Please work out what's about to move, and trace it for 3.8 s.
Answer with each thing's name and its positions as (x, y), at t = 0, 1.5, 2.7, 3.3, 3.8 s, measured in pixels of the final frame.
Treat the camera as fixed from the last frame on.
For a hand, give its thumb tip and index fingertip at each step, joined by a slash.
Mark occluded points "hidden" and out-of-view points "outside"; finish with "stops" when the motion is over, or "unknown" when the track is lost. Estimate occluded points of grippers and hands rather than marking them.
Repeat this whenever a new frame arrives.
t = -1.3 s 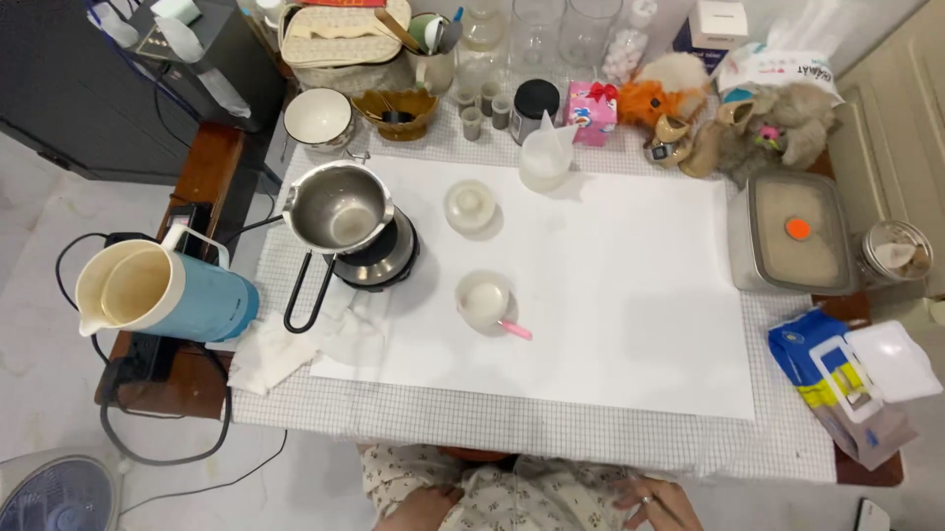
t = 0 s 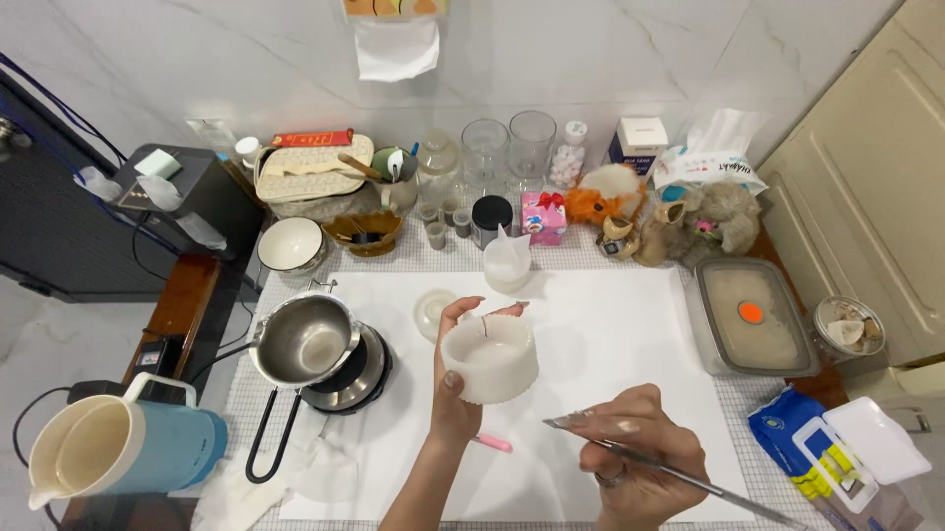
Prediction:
white ribbed round jar: (490, 358) (527, 418) (497, 372) (510, 396) (534, 376)
thin metal sculpting tool: (672, 472) (556, 400) (595, 443) (550, 428) (599, 408)
left hand: (457, 380)/(479, 305) (456, 477)/(478, 345) (410, 332)/(491, 299) (438, 349)/(525, 343) (530, 433)/(488, 319)
right hand: (586, 455)/(612, 428) (486, 463)/(523, 347) (587, 461)/(560, 432) (483, 447)/(504, 412) (574, 393)/(553, 383)

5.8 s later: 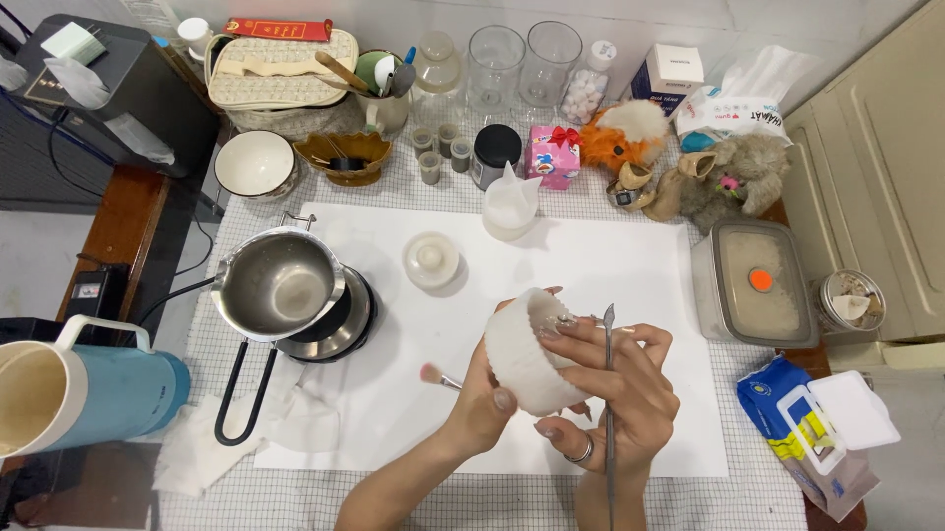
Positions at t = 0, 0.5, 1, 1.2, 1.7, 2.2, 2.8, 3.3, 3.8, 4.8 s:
white ribbed round jar: (533, 351) (538, 350) (545, 350) (525, 331) (514, 328) (518, 325) (515, 321) (507, 317) (502, 319) (518, 321)
thin metal sculpting tool: (610, 420) (607, 420) (627, 420) (647, 427) (652, 470) (633, 461) (628, 456) (633, 444) (653, 437) (668, 437)
left hand: (508, 399)/(555, 295) (511, 404)/(534, 282) (552, 433)/(452, 292) (536, 389)/(481, 273) (531, 394)/(469, 268) (565, 380)/(489, 277) (561, 373)/(491, 267) (558, 358)/(470, 280) (540, 349)/(467, 291) (557, 356)/(488, 291)
right hand: (546, 408)/(562, 378) (550, 400)/(560, 384) (613, 409)/(578, 370) (651, 430)/(670, 365) (626, 496)/(599, 443) (584, 455)/(579, 417) (603, 472)/(580, 429) (574, 434)/(540, 395) (577, 419)/(550, 391) (602, 394)/(582, 376)

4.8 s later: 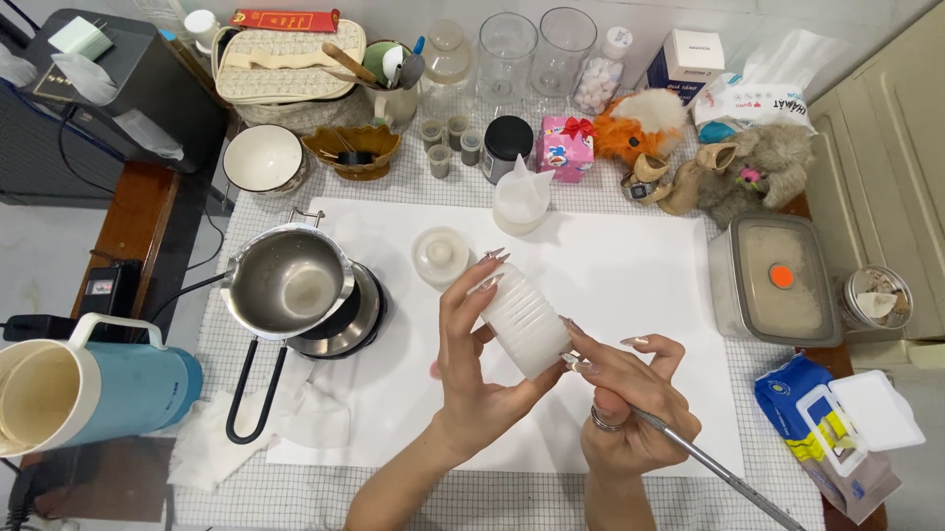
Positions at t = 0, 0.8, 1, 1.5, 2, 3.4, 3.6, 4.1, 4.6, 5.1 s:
white ribbed round jar: (526, 320) (509, 315) (507, 321) (504, 329) (529, 330) (522, 336) (531, 330) (514, 319) (517, 324) (541, 327)
thin metal sculpting tool: (682, 442) (648, 447) (638, 453) (650, 454) (681, 447) (678, 460) (696, 448) (664, 453) (689, 454) (745, 407)
left hand: (566, 356)/(496, 290) (548, 354)/(475, 284) (552, 361)/(472, 291) (564, 361)/(468, 308) (579, 377)/(500, 300) (569, 370)/(492, 312) (582, 369)/(502, 300) (566, 360)/(484, 285) (558, 359)/(485, 296) (591, 374)/(514, 290)
right hand: (613, 397)/(593, 378) (582, 424)/(560, 392) (581, 435)/(558, 403) (585, 435)/(565, 400) (630, 407)/(610, 385) (615, 422)/(591, 398) (631, 406)/(607, 381) (583, 424)/(560, 393) (593, 404)/(570, 383) (656, 379)/(627, 367)

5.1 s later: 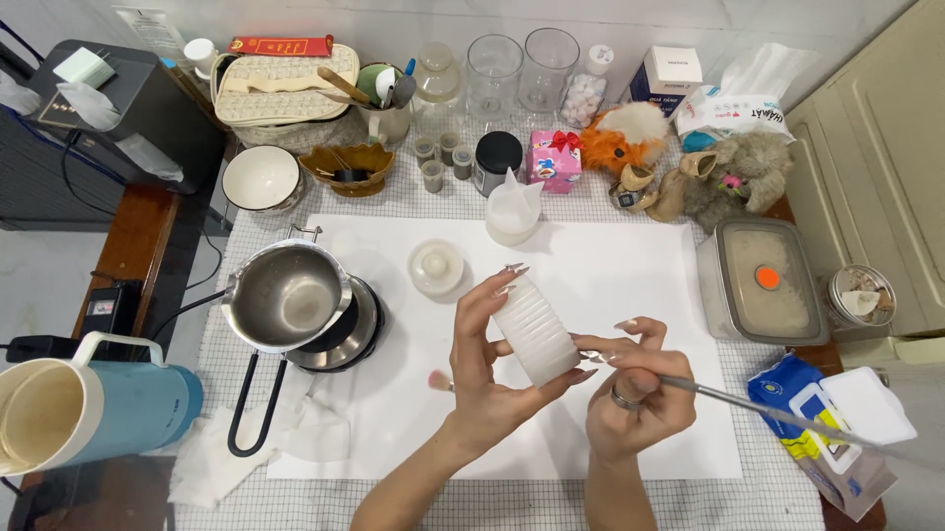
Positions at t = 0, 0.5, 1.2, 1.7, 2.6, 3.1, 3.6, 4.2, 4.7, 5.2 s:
white ribbed round jar: (534, 330) (511, 326) (528, 338) (507, 333) (513, 343) (503, 332) (501, 342) (504, 336) (503, 338) (511, 347)
thin metal sculpting tool: (731, 400) (656, 451) (710, 433) (682, 453) (665, 460) (664, 456) (671, 457) (721, 447) (686, 456) (675, 461)
left hand: (584, 375)/(507, 295) (563, 361)/(481, 295) (581, 379)/(499, 311) (558, 363)/(477, 304) (562, 374)/(482, 324) (554, 363)/(470, 305) (547, 356)/(469, 328) (564, 373)/(471, 307) (560, 367)/(467, 318) (556, 367)/(480, 332)
right hand: (645, 377)/(618, 367) (575, 415)/(551, 387) (634, 395)/(611, 384) (586, 419)/(567, 397) (605, 420)/(585, 397) (588, 420)/(567, 400) (584, 415)/(556, 397) (625, 413)/(595, 410) (583, 423)/(558, 410) (595, 416)/(577, 397)

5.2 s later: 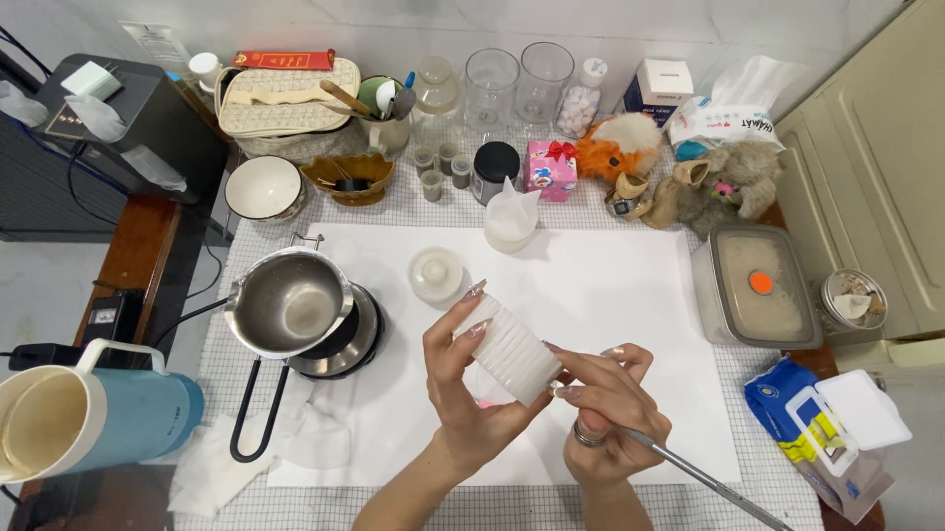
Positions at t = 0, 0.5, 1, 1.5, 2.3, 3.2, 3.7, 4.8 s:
white ribbed round jar: (511, 350) (516, 342) (498, 337) (512, 345) (537, 349) (506, 343) (516, 354) (509, 363)
thin metal sculpting tool: (672, 459) (711, 427) (684, 451) (655, 458) (718, 421) (688, 455) (726, 415) (694, 455)
left hand: (555, 369)/(480, 335) (568, 374)/(486, 322) (558, 357)/(469, 323) (555, 369)/(481, 330) (586, 389)/(506, 329) (551, 365)/(476, 328) (544, 414)/(505, 303) (558, 408)/(498, 344)
right hand: (593, 415)/(575, 398) (620, 388)/(591, 382) (582, 414)/(548, 401) (588, 413)/(568, 395) (639, 372)/(616, 372) (588, 402)/(557, 396) (650, 380)/(650, 378) (604, 442)/(590, 414)

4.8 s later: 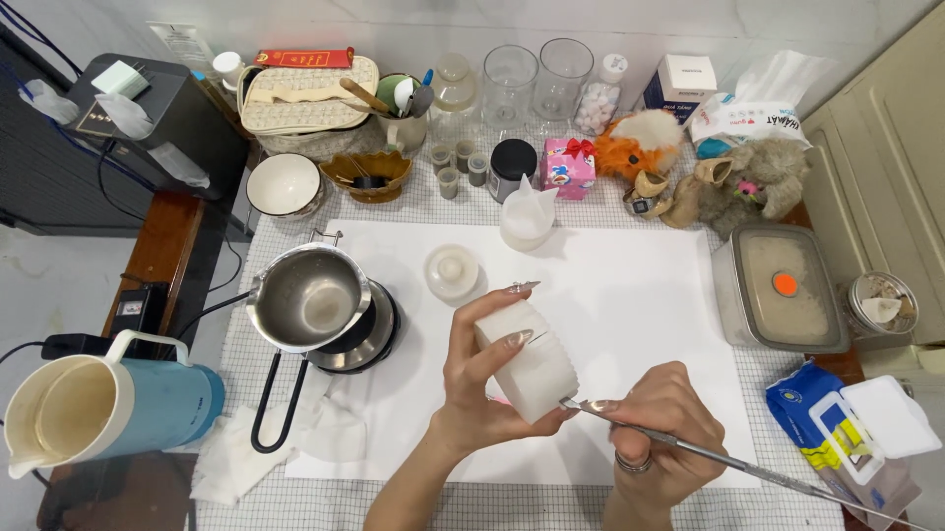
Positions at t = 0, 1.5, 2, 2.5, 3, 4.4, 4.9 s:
white ribbed round jar: (527, 360) (510, 366) (519, 359) (530, 369) (469, 336) (486, 361) (491, 365)
thin metal sculpting tool: (716, 457) (582, 454) (586, 458) (581, 460) (655, 445) (619, 456) (634, 457)
left hand: (576, 407)/(517, 340) (498, 360)/(541, 331) (533, 369)/(553, 329) (531, 369)/(561, 339) (423, 361)/(469, 297) (538, 440)/(482, 326) (545, 432)/(485, 338)
right hand: (623, 442)/(608, 414) (598, 488)/(559, 475) (588, 487)/(567, 476) (585, 498)/(572, 489) (682, 501)/(656, 464) (580, 457)/(558, 441) (591, 455)/(567, 442)

